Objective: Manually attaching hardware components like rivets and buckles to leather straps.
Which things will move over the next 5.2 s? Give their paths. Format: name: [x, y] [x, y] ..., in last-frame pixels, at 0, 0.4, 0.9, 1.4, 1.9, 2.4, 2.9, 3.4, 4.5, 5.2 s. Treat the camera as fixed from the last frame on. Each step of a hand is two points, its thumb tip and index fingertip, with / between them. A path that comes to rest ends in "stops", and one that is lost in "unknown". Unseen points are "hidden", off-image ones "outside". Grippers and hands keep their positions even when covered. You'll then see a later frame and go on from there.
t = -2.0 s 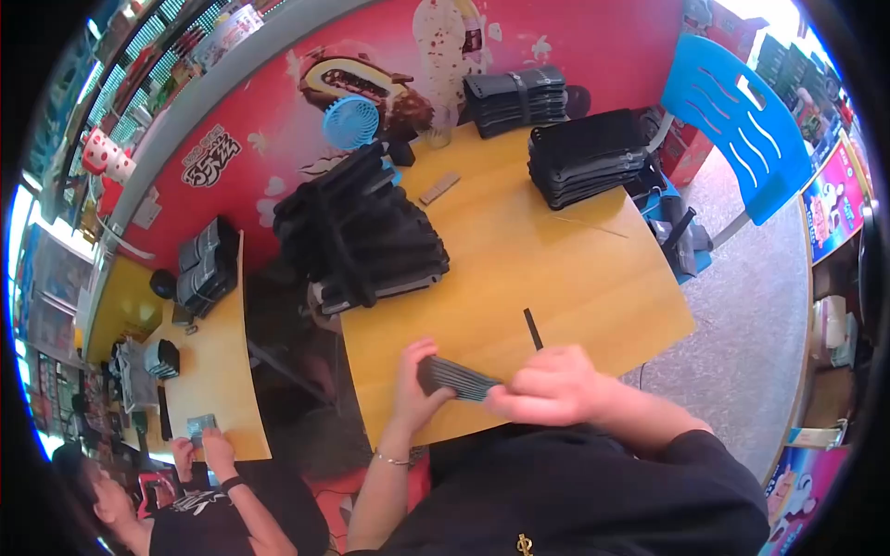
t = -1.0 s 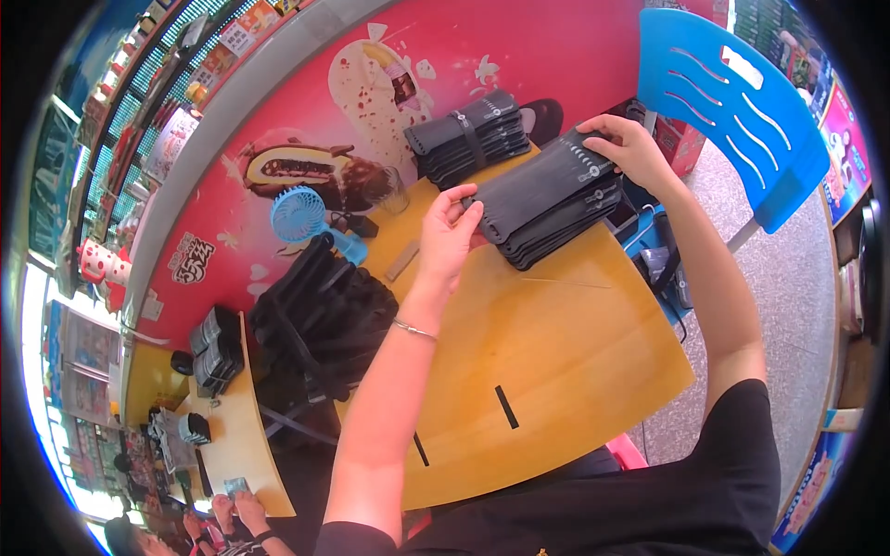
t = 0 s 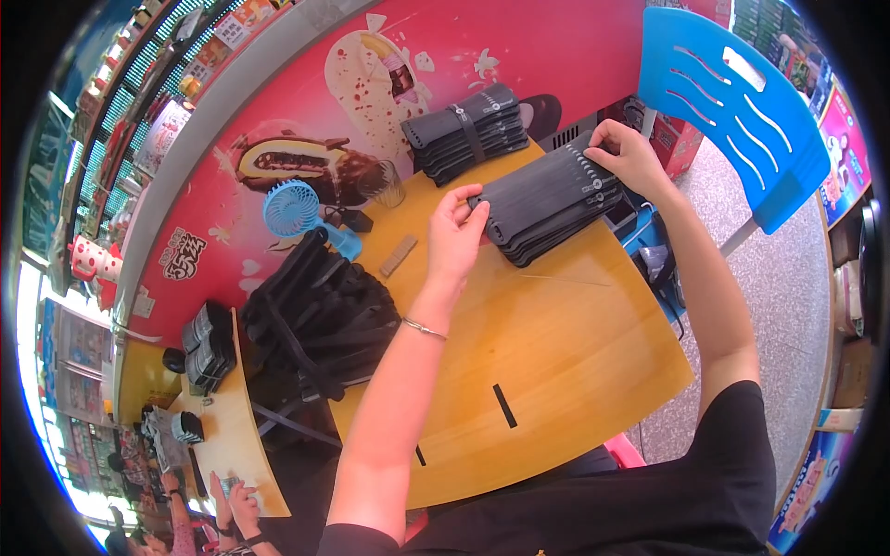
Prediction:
left hand: [488, 201]/[486, 186] [490, 201]/[486, 187] [491, 204]/[488, 191] [490, 200]/[479, 185] [489, 200]/[476, 193] [492, 202]/[476, 195] [491, 202]/[477, 194] [494, 200]/[479, 193] [501, 202]/[478, 190] [519, 208]/[470, 169]
right hand: [593, 151]/[596, 141] [597, 146]/[586, 134] [599, 157]/[586, 142] [594, 155]/[582, 141] [594, 152]/[588, 133] [584, 140]/[584, 140] [584, 140]/[579, 139] [582, 133]/[585, 138] [594, 141]/[580, 115] [588, 128]/[581, 138]

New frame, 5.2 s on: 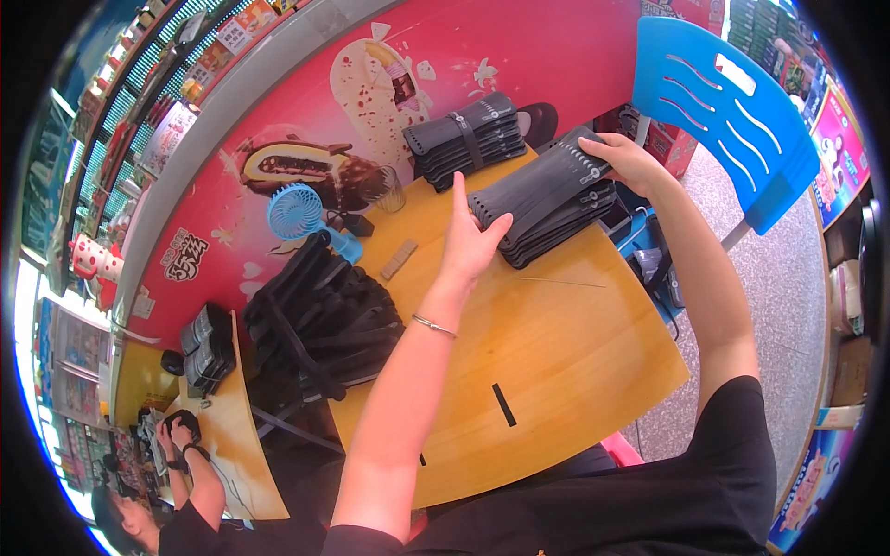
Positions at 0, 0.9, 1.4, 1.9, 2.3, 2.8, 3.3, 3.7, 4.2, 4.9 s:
left hand: [517, 212]/[470, 174] [508, 201]/[500, 187] [509, 196]/[502, 181] [508, 196]/[506, 187] [502, 187]/[505, 178] [508, 186]/[510, 178] [513, 195]/[517, 192] [513, 197]/[519, 198] [518, 200]/[526, 195] [509, 182]/[523, 199]
right hand: [583, 135]/[577, 145] [596, 153]/[586, 147] [600, 153]/[590, 147] [597, 179]/[614, 141] [597, 166]/[611, 134] [607, 158]/[613, 135] [590, 142]/[586, 136] [587, 147]/[576, 139] [594, 159]/[579, 143] [569, 201]/[538, 164]

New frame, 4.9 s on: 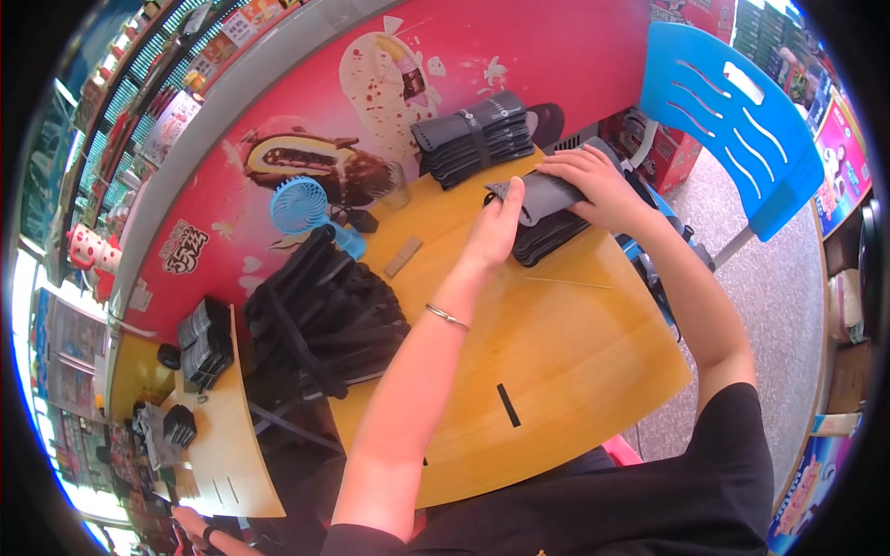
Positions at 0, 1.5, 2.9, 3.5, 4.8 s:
fanned bunch of dark leather straps: [552, 188] [560, 157] [546, 179] [547, 186] [553, 187]
left hand: [519, 181]/[531, 199] [487, 179]/[509, 170] [500, 197]/[494, 182] [501, 200]/[493, 186] [539, 229]/[506, 189]
right hand: [577, 203]/[548, 164] [593, 150]/[557, 126] [590, 139]/[583, 119] [590, 146]/[586, 127] [587, 155]/[599, 135]

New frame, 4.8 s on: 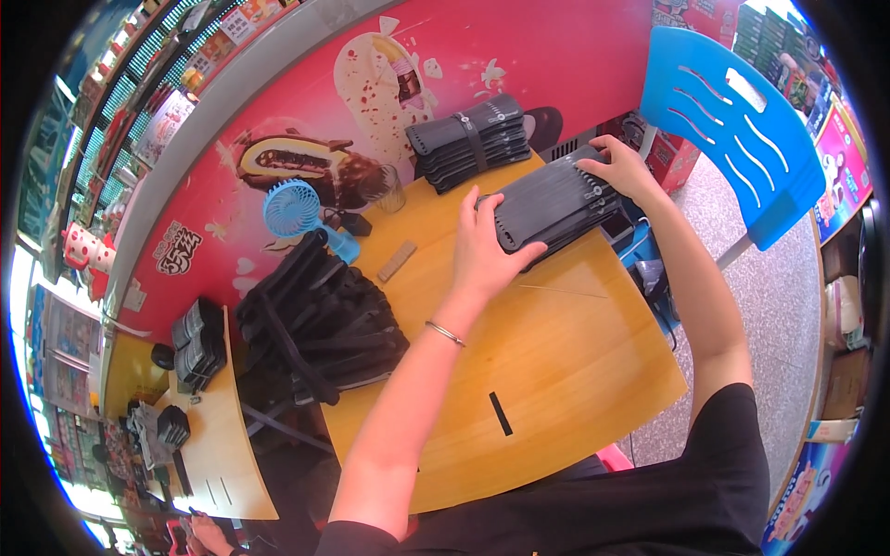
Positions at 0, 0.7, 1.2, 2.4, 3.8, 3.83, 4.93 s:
right hand: [586, 160]/[598, 140] [585, 153]/[597, 137] [581, 153]/[595, 137] [588, 154]/[614, 143] [591, 134]/[589, 136] [592, 135]/[589, 135] [600, 161]/[599, 137]

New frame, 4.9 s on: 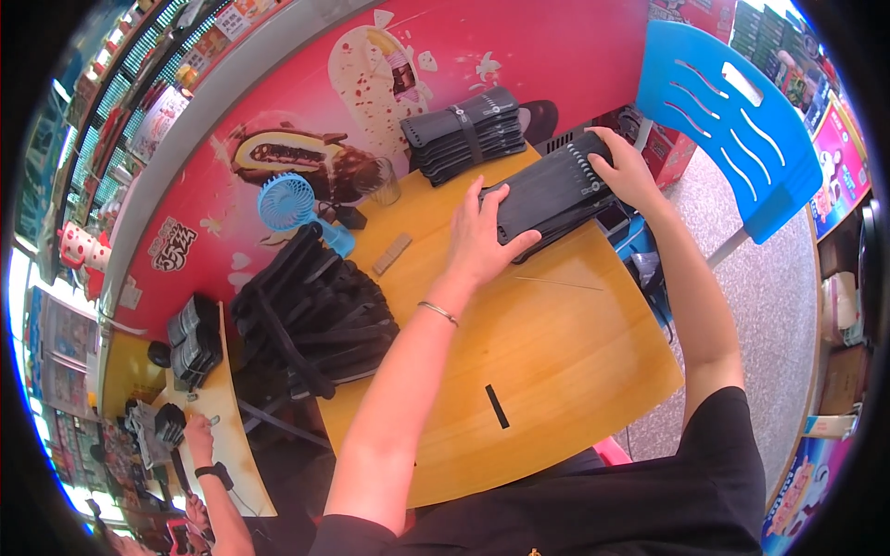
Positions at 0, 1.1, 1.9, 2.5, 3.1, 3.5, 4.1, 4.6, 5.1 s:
left hand: [540, 233]/[506, 184] [564, 215]/[529, 161] [560, 219]/[535, 165] [560, 220]/[535, 164] [562, 216]/[525, 164] [565, 218]/[531, 165] [545, 185]/[521, 141] [577, 375]/[560, 345] [379, 432]/[394, 404]
right hand: [597, 153]/[596, 130] [593, 145]/[590, 129] [573, 151]/[581, 146] [575, 147]/[578, 150] [582, 152]/[583, 132] [586, 151]/[580, 124] [585, 151]/[588, 131] [496, 221]/[484, 225] [187, 448]/[187, 413]

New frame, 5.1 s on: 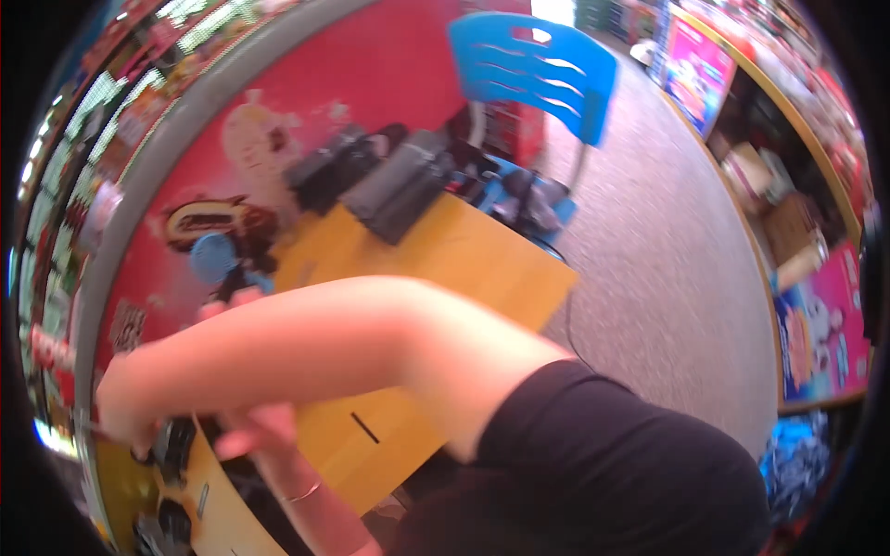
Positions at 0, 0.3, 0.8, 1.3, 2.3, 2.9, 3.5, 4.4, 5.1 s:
small bundle of black leather straps: hidden hidden hidden hidden hidden [204, 348] [207, 346] [289, 398] [345, 388]
left hand: [308, 370]/[318, 355] [330, 369]/[349, 354] [289, 411]/[298, 405] [262, 403]/[249, 401] [254, 358]/[220, 356] [241, 374]/[222, 365] [231, 368]/[216, 351] [237, 366]/[216, 351] [254, 367]/[244, 353]
right hand: [168, 446]/[165, 419] [205, 409]/[199, 390] [213, 435]/[208, 431] [433, 333]/[439, 332] [425, 342]/[430, 338] [219, 356]/[207, 313] [224, 348]/[214, 321] [306, 396]/[283, 378] [354, 386]/[329, 357]

